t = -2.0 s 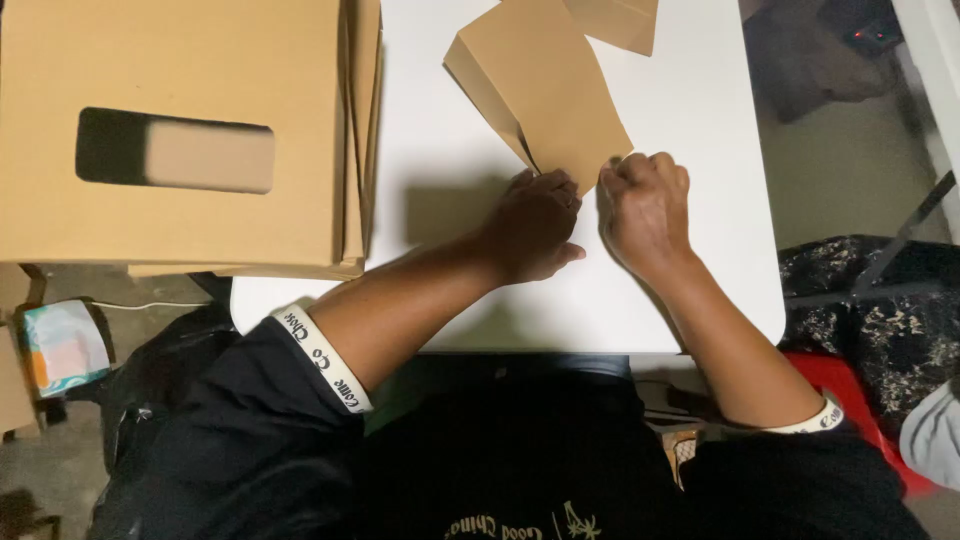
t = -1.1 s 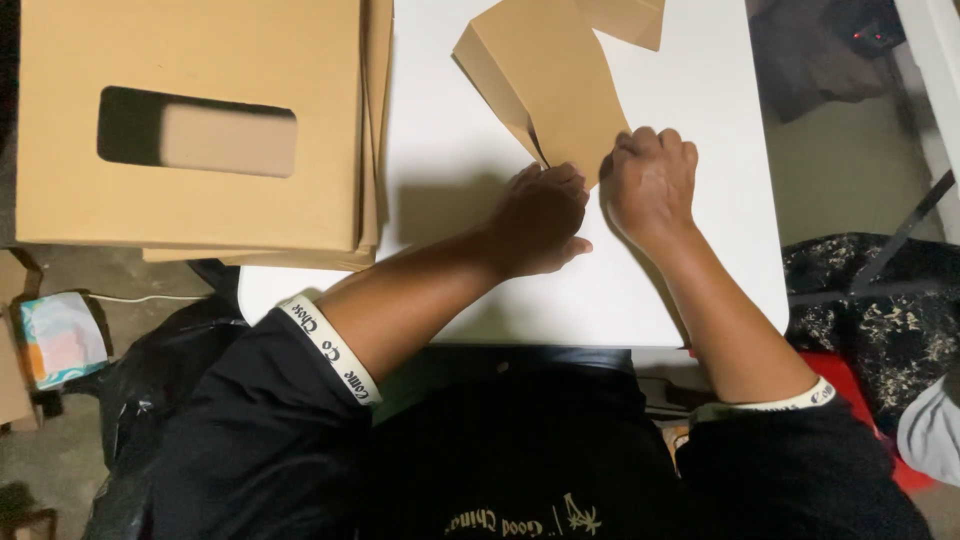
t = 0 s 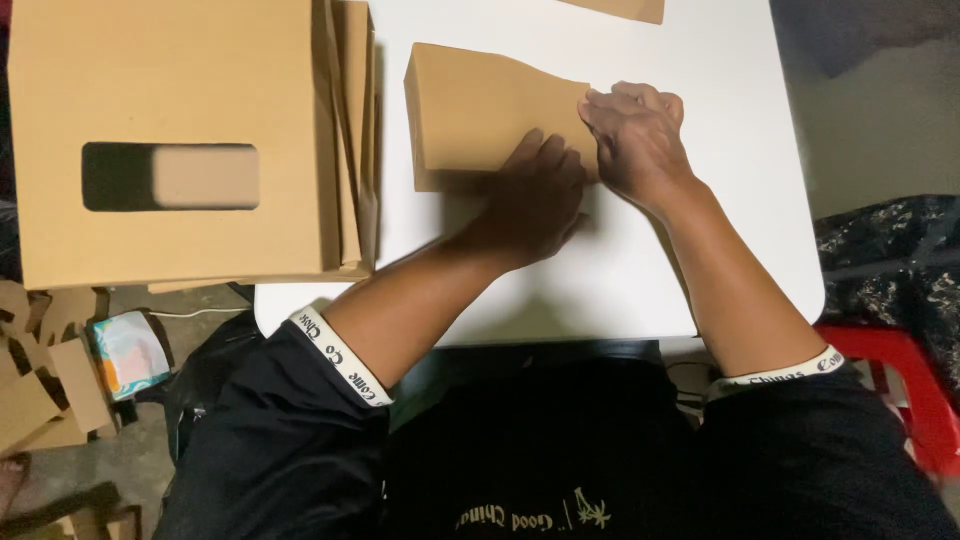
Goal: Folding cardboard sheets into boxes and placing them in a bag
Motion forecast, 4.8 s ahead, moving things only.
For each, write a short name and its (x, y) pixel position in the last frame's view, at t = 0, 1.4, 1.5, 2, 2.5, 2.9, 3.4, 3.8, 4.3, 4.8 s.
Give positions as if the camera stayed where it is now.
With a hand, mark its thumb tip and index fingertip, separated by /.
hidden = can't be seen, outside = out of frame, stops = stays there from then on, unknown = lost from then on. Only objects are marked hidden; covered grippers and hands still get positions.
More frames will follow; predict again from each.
left hand: (586, 220)/(574, 183) (587, 223)/(561, 191) (585, 223)/(562, 192) (587, 225)/(558, 195) stops
right hand: (607, 128)/(580, 116) (583, 105)/(591, 112) (580, 99)/(589, 113) (575, 94)/(584, 88) (603, 195)/(596, 186) (586, 182)/(587, 174) (590, 190)/(595, 178) (587, 182)/(587, 176) (582, 152)/(585, 148) (589, 167)/(585, 147)

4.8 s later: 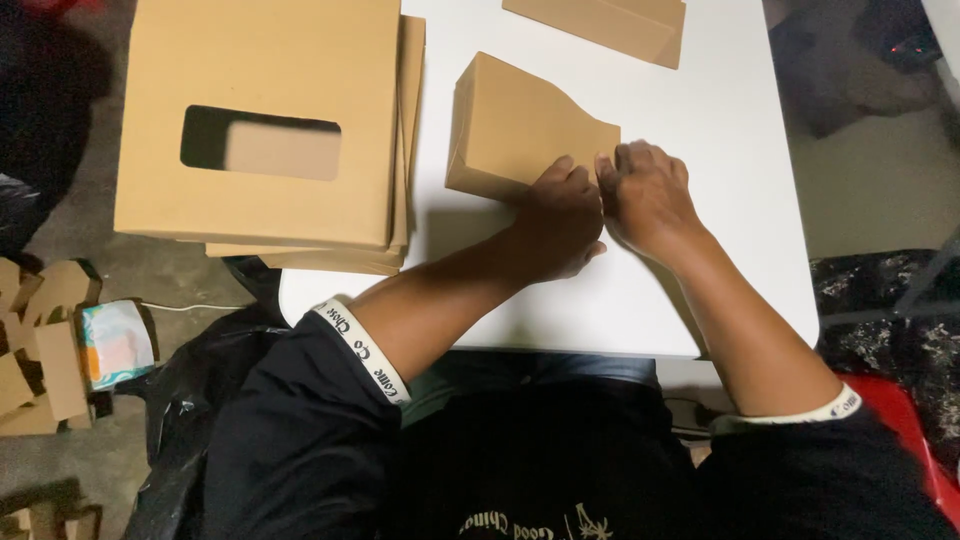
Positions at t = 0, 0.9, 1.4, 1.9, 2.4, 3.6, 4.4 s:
small brown cardboard box with window: (530, 138) (529, 144) (531, 141) (546, 143) (567, 83) (532, 122) (526, 121)
left hand: (596, 247)/(584, 221) (596, 250)/(584, 219) (597, 254)/(585, 215) (599, 257)/(586, 233) (629, 255)/(620, 235) (594, 233)/(588, 192) (602, 239)/(585, 197)
right hand: (609, 194)/(604, 175) (595, 201)/(581, 162) (595, 169)/(577, 131) (612, 161)/(621, 112) (662, 109)/(662, 113) (639, 165)/(608, 161) (614, 189)/(612, 168)

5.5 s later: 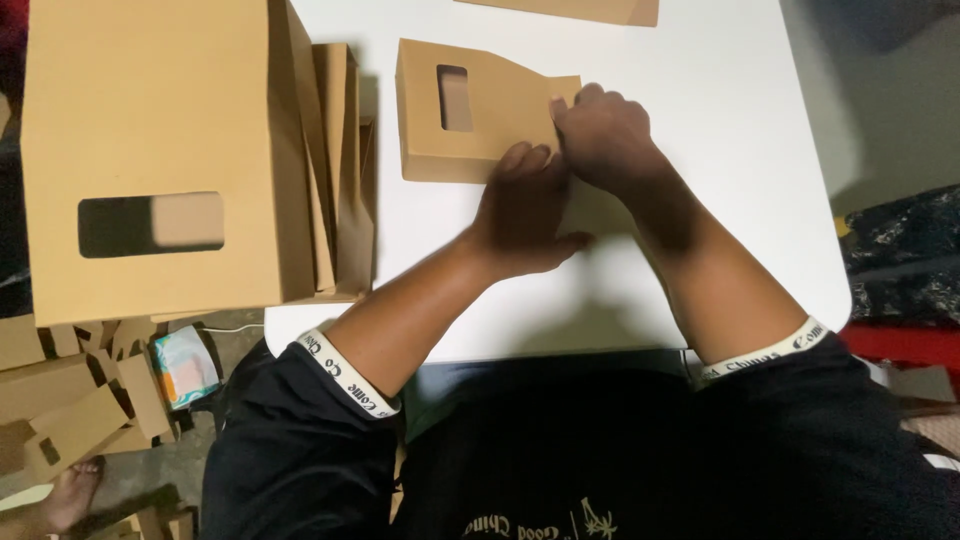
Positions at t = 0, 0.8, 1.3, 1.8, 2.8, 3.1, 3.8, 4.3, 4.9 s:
right hand: (564, 137)/(562, 101) (557, 139)/(549, 89) (562, 127)/(552, 77) (572, 130)/(572, 123) (602, 148)/(609, 151) (584, 118)/(585, 114) (572, 127)/(568, 103) (566, 117)/(562, 99) (578, 117)/(567, 71)

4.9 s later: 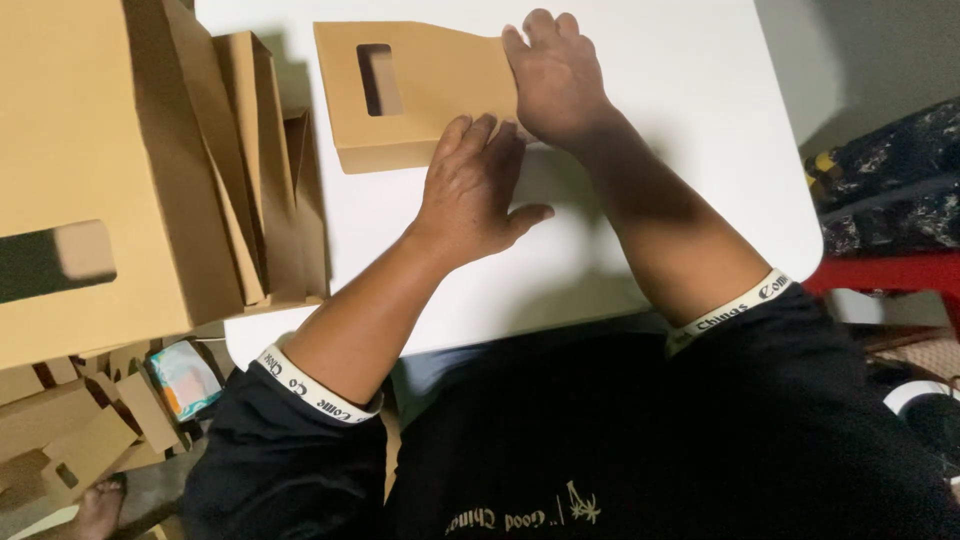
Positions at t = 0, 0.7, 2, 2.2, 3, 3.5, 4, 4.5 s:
small brown cardboard box with window: (422, 94) (426, 99) (526, 207) (535, 218) (563, 233) (563, 244) (563, 251) (542, 245)
left hand: (552, 211)/(514, 162) (521, 136)/(509, 106) (454, 96)/(484, 87) (467, 101)/(498, 109) (482, 111)/(443, 157) (493, 119)/(461, 170) (495, 120)/(457, 163) (485, 113)/(465, 164)
right hand: (530, 79)/(511, 30) (537, 25)/(507, 2) (504, 54)/(498, 45) (512, 81)/(582, 85) (535, 111)/(590, 111) (519, 128)/(584, 113) (530, 128)/(585, 120) (546, 119)/(595, 125)

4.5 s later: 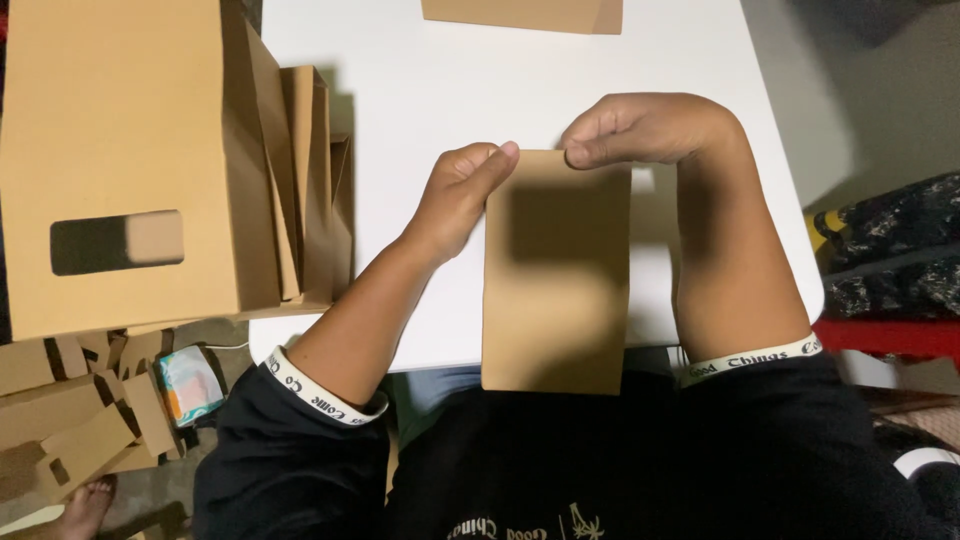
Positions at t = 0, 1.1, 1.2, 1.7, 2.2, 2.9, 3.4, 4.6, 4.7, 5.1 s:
small brown cardboard box with window: (557, 270) (542, 263) (540, 250) (539, 241) (539, 215) (540, 206) (543, 199) (652, 131) (665, 134) (589, 167)
left hand: (514, 146)/(491, 191) (514, 145)/(483, 189) (500, 137)/(498, 178) (494, 132)/(502, 169) (473, 117)/(500, 143) (477, 122)/(507, 126) (472, 118)/(509, 123) (466, 124)/(531, 166) (470, 124)/(530, 166) (488, 137)/(518, 171)
right hand: (568, 156)/(612, 165) (538, 148)/(577, 160) (549, 144)/(573, 160) (549, 135)/(581, 150) (573, 101)/(608, 128) (572, 82)/(605, 114) (577, 81)/(606, 116) (567, 17)/(545, 60) (578, 24)/(554, 55) (571, 65)/(548, 56)

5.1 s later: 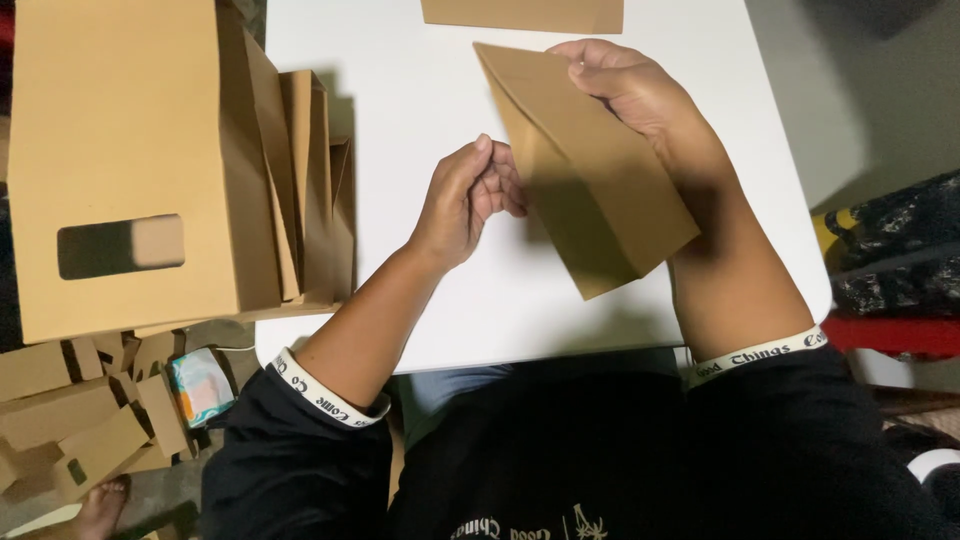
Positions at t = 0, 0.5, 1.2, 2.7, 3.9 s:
small brown cardboard box with window: (588, 168) (575, 188) (568, 166) (571, 161) (542, 141)
left hand: (485, 140)/(516, 173) (503, 164)/(525, 160) (499, 136)/(490, 185) (510, 156)/(497, 198) (471, 129)/(492, 144)
right hand: (568, 66)/(545, 59) (555, 78)/(539, 76) (578, 58)/(564, 43) (579, 48)/(566, 39) (564, 65)/(542, 84)

